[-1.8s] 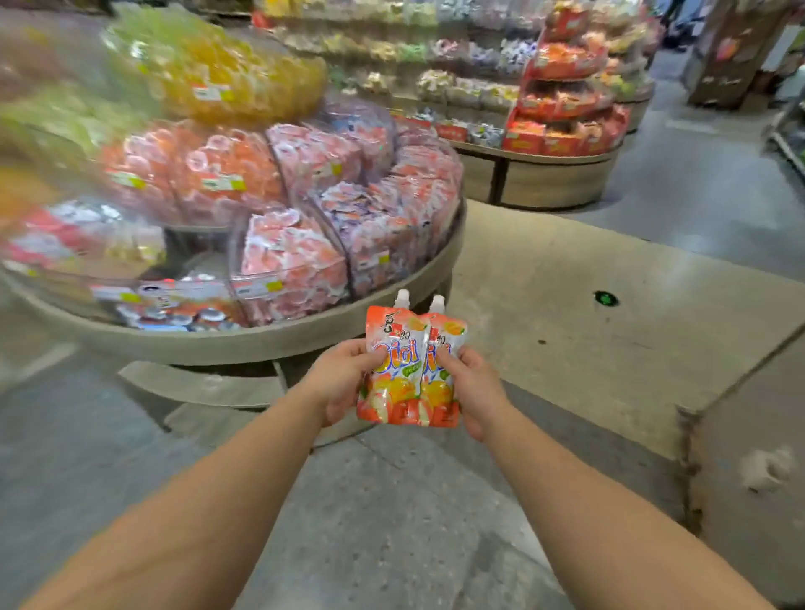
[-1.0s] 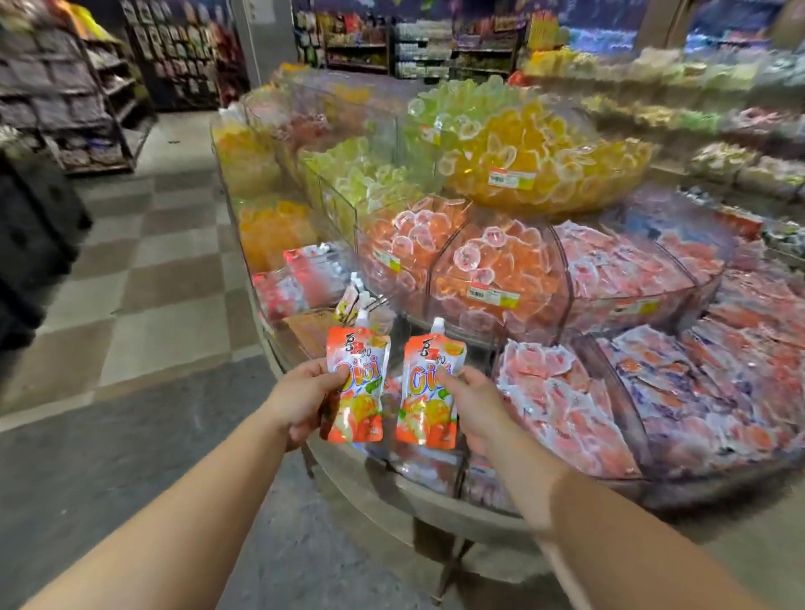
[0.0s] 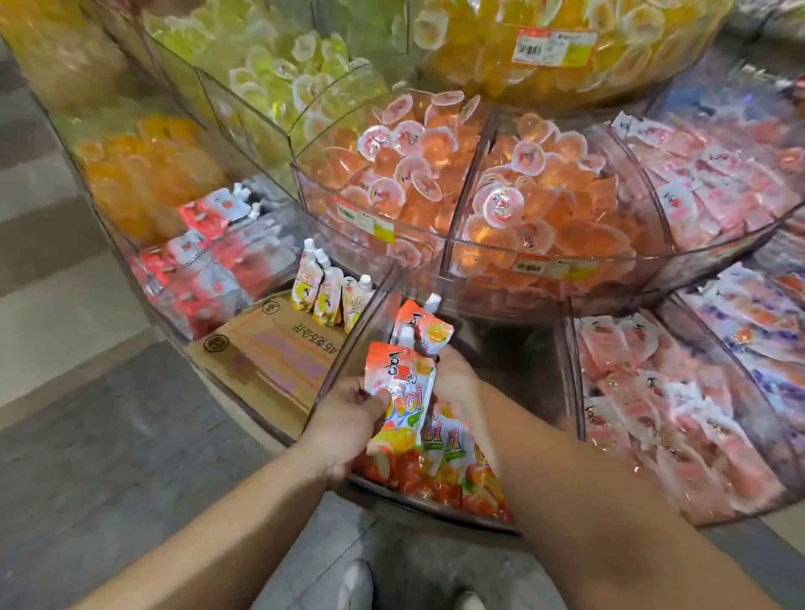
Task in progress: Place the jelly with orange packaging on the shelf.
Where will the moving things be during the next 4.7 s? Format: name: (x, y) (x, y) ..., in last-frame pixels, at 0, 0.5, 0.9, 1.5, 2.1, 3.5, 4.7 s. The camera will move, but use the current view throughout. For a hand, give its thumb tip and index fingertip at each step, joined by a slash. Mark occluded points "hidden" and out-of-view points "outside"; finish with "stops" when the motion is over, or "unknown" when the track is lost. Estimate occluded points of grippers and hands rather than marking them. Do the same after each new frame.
orange jelly pouch: (398, 396) (437, 383) (464, 362) (467, 372) (462, 367) hidden hidden
orange jelly pouch: (421, 337) (408, 334) (416, 344) (413, 346) (412, 353) hidden hidden
left hand: (388, 394)/(393, 398) (431, 370)/(430, 374) (407, 376)/(419, 343) (415, 385)/(421, 334) (422, 416)/(418, 366) unknown
right hand: (412, 364)/(409, 356) (447, 380)/(444, 380) (471, 358)/(470, 363) (476, 373)/(477, 369) (450, 400)/(497, 370) unknown

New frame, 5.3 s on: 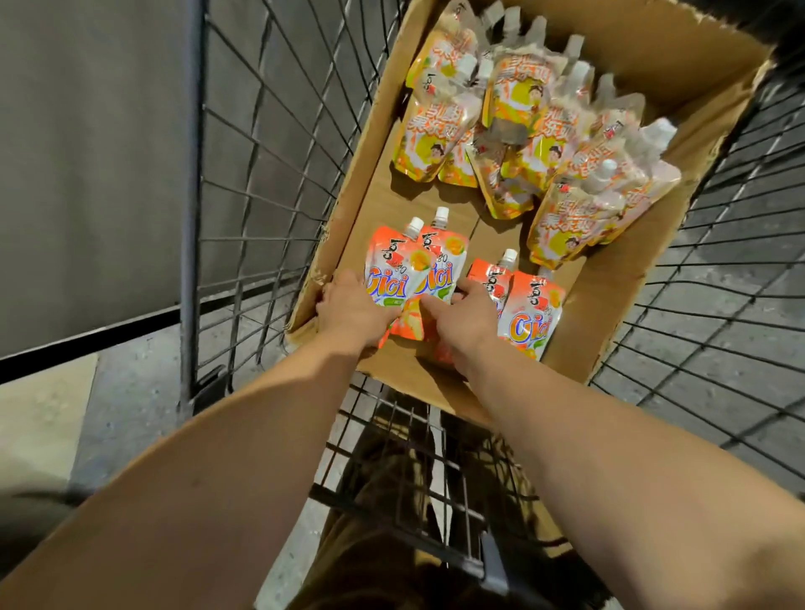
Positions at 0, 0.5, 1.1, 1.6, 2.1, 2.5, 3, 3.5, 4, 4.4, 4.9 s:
orange jelly pouch: (394, 275) (379, 277) (419, 336) outside outside outside outside outside outside outside outside
orange jelly pouch: (434, 270) (418, 288) (513, 375) outside outside outside outside outside outside outside hidden
left hand: (401, 307)/(357, 281) (401, 297)/(389, 283) (440, 366)/(445, 340) outside outside outside outside outside outside outside outside
right hand: (419, 299)/(437, 285) (402, 312)/(421, 299) (455, 408)/(466, 359) outside outside outside outside outside outside outside outside

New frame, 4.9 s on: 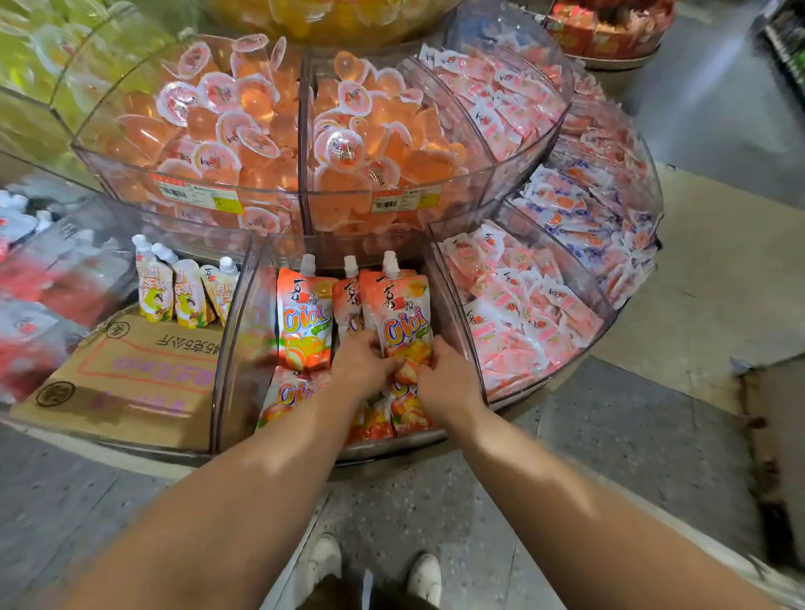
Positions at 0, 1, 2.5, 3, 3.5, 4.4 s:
left hand: (403, 360)/(392, 348) (380, 363)/(365, 329) outside outside outside outside
right hand: (419, 364)/(413, 340) (398, 389)/(409, 349) outside outside outside outside

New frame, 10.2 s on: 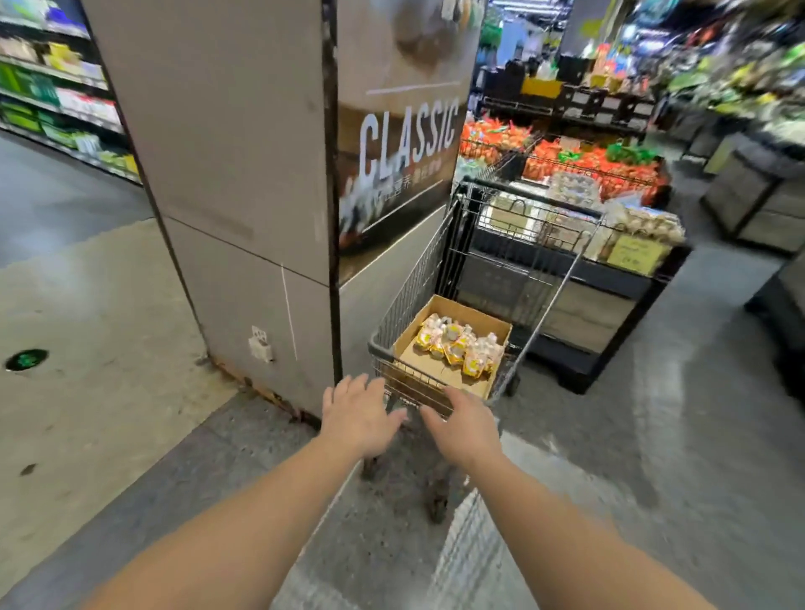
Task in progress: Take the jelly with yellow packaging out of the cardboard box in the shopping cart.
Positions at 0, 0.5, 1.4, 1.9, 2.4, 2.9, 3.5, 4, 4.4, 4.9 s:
yellow jelly pouch: (474, 361) (474, 361) (474, 361) (475, 365) (452, 346) (436, 347) (449, 313) (402, 314) outside hidden
yellow jelly pouch: hidden hidden hidden (477, 336) (477, 336) (474, 340) (470, 300) (430, 292) outside hidden
left hand: (405, 402)/(381, 375) (454, 352)/(434, 341) (453, 318)/(439, 315) (456, 351)/(444, 351) (460, 348)/(455, 349) (445, 348)/(441, 351) (456, 316)/(455, 313) (420, 314)/(412, 311) outside unknown
right hand: (419, 404)/(442, 387) (479, 354)/(494, 350) (475, 327)/(486, 328) (468, 367)/(483, 375) (460, 354)/(459, 354) (468, 351)/(471, 359) (462, 316)/(462, 315) (428, 319)/(417, 312) outside unknown

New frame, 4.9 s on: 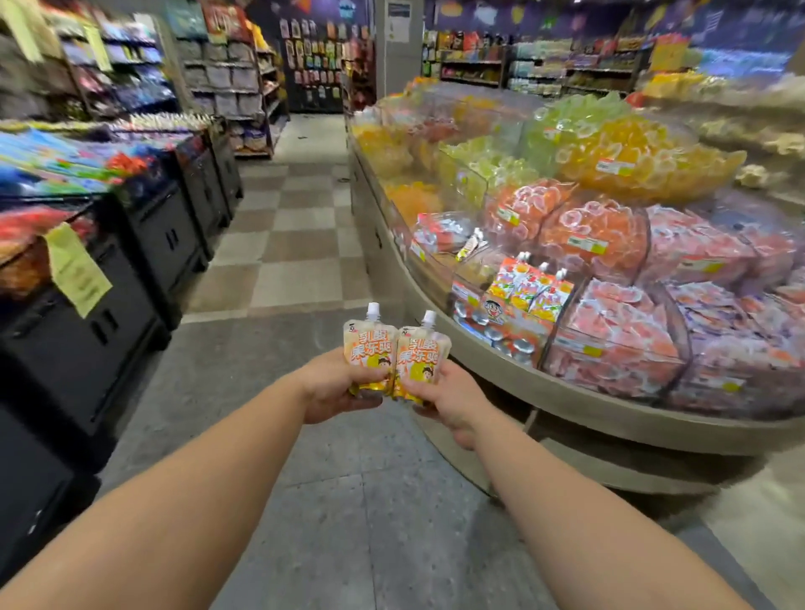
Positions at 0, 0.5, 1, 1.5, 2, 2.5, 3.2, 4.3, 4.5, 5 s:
yellow jelly pouch: (370, 356) (400, 247) (426, 221) (440, 248) (439, 256) (437, 254) (430, 249) hidden hidden hidden
yellow jelly pouch: (419, 363) (430, 248) (445, 227) (454, 253) (446, 260) (444, 254) (434, 248) hidden hidden hidden
left hand: (389, 373)/(391, 359) (410, 264)/(411, 256) (424, 228)/(426, 226) (436, 243)/(437, 239) (432, 251)/(437, 254) (434, 252)/(432, 253) (420, 245)/(420, 253) (519, 356)/(554, 360) (565, 505)/(628, 514) outside
right hand: (399, 382)/(407, 365) (417, 268)/(421, 260) (441, 242)/(446, 243) (448, 263)/(460, 270) (444, 265)/(456, 280) (440, 264)/(453, 272) (427, 263)/(441, 269) (521, 353)/(560, 375) (557, 500)/(609, 558) outside

